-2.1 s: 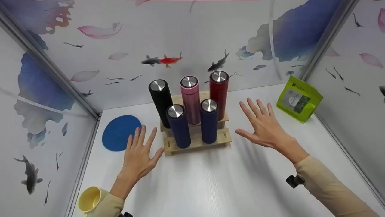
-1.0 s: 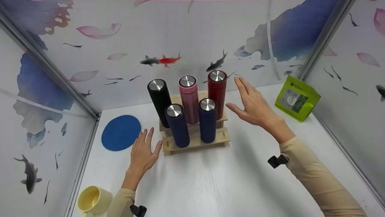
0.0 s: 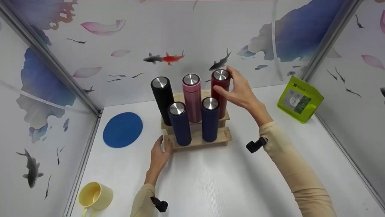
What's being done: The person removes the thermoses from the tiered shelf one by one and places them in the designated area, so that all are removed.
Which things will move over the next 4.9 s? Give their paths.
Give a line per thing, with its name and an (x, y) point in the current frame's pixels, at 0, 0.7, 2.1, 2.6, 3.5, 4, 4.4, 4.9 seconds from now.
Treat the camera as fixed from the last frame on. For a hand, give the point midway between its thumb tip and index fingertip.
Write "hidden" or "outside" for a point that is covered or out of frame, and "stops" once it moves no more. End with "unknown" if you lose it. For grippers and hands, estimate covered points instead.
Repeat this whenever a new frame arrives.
red thermos: (221, 90) (220, 91) (236, 91) (252, 89) (278, 90) (285, 97) (288, 104) (289, 107)
right hand: (223, 78) (222, 80) (242, 76) (257, 73) (290, 76) (298, 82) (301, 88) (301, 92)

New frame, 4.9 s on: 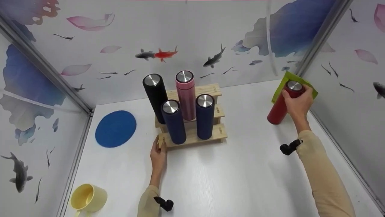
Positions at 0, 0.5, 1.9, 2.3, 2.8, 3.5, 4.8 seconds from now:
right hand: (295, 88) (297, 85) (264, 67) (251, 66) (235, 64) (220, 65) (190, 78)

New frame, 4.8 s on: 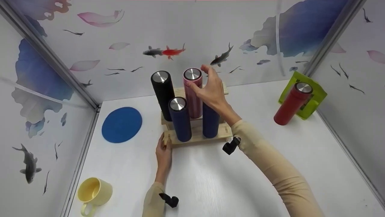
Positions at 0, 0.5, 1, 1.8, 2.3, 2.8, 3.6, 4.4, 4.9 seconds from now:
pink thermos: (193, 93) (193, 94) (201, 91) (223, 86) (238, 82) (252, 84) (267, 92) (270, 101) (270, 104)
right hand: (198, 76) (195, 79) (204, 76) (227, 70) (244, 65) (259, 66) (275, 74) (280, 85) (280, 89)

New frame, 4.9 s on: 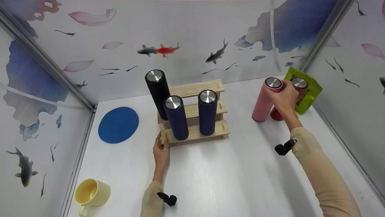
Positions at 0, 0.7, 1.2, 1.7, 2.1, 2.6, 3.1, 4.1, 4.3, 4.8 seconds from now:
right hand: (275, 85) (276, 87) (276, 80) (264, 68) (249, 63) (230, 60) (212, 59) (177, 67) (171, 70) (161, 77)

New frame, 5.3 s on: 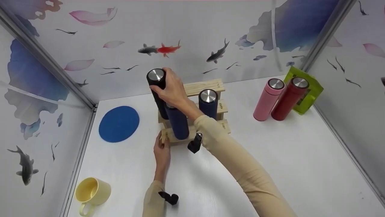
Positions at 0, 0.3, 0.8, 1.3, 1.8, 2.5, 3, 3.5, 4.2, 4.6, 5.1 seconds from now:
black thermos: (159, 93) (162, 92) (172, 87) (187, 87) (197, 83) (212, 78) (228, 79) (240, 81) (245, 92) (244, 97) (245, 102)
right hand: (160, 78) (164, 77) (173, 72) (187, 68) (200, 65) (216, 60) (233, 59) (245, 62) (249, 74) (250, 81) (251, 86)

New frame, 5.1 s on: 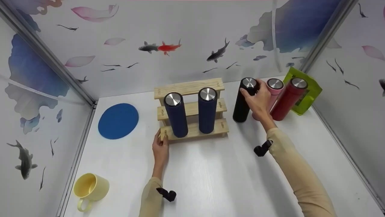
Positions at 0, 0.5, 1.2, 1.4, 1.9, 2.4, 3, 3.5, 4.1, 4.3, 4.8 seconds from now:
navy blue thermos: (207, 111) (207, 111) (207, 111) (207, 111) (207, 111) (207, 111) (207, 110) (207, 110) (211, 110) (214, 110) (223, 111)
right hand: (251, 85) (251, 87) (251, 77) (248, 75) (238, 78) (226, 87) (211, 96) (209, 97) (217, 96) (220, 95) (228, 96)

